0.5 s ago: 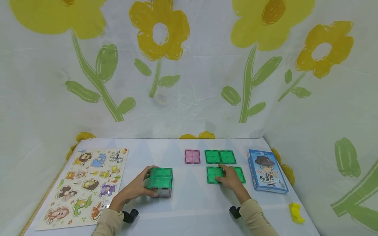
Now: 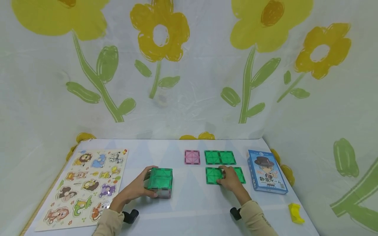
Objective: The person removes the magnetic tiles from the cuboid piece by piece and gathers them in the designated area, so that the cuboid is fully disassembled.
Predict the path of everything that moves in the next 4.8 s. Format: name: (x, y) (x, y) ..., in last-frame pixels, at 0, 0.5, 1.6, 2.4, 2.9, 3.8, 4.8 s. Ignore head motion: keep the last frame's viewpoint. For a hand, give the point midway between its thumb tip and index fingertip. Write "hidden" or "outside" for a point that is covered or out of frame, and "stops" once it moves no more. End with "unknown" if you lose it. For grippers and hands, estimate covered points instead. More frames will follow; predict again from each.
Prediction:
green square magnetic tile: (160, 178) (160, 178) (161, 185) (161, 184) (161, 183) (165, 175) (192, 175)
right hand: (217, 175) (207, 176) (162, 184) (162, 183) (164, 182) (164, 173) (189, 171)

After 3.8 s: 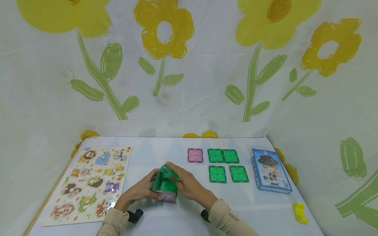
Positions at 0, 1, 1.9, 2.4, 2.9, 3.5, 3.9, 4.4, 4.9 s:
green square magnetic tile: (169, 173) (196, 173) stops
left hand: (161, 185) (161, 185) (162, 185) (161, 185) (161, 185) (160, 184) (157, 176) stops
right hand: (167, 171) (192, 169) (196, 168) (196, 167) (196, 167) (196, 169) (196, 170) (179, 170) (172, 179)

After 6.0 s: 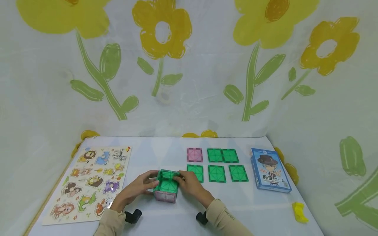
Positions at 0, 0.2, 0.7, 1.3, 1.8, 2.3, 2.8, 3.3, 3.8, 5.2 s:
green square magnetic tile: (169, 176) (170, 176) (170, 176) (169, 176) (169, 175) (171, 172) (183, 173) (216, 178) (241, 189) (246, 196)
right hand: (173, 181) (173, 180) (174, 181) (173, 181) (174, 181) (174, 180) (184, 179) (218, 181) (246, 184) (252, 195)

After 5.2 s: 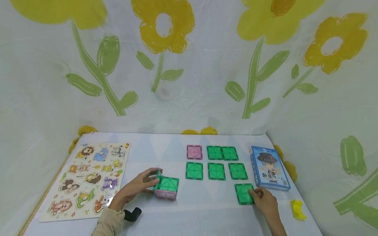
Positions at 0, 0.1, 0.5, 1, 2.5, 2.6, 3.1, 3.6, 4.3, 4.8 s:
pink square magnetic tile: (165, 194) (165, 194) (165, 194) (165, 194) (169, 196) (169, 195) (169, 196) (170, 197) (179, 198) (206, 192)
right hand: (252, 193) (252, 194) (252, 195) (221, 186) (169, 199) (169, 199) (168, 199) (169, 200) (177, 200) (206, 193)

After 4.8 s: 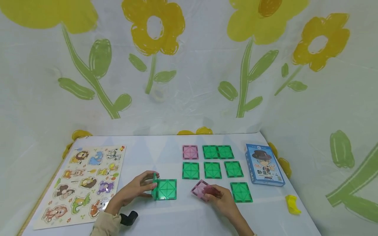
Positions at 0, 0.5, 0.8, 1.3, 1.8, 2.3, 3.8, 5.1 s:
pink square magnetic tile: (203, 191) (217, 192) stops
green square magnetic tile: (155, 186) (152, 187) (149, 188) (149, 189) (151, 190) (152, 190) (161, 195) (189, 225)
green square magnetic tile: (167, 189) (167, 189) (167, 189) (167, 189) (169, 189) (170, 191) (183, 196) (189, 195)
left hand: (156, 180) (150, 179) (149, 181) (152, 183) (151, 193) (152, 193) (162, 199) (193, 228)
right hand: (203, 193) (219, 193) (220, 198) (220, 197) (220, 197) (204, 191) (185, 199) (191, 198)

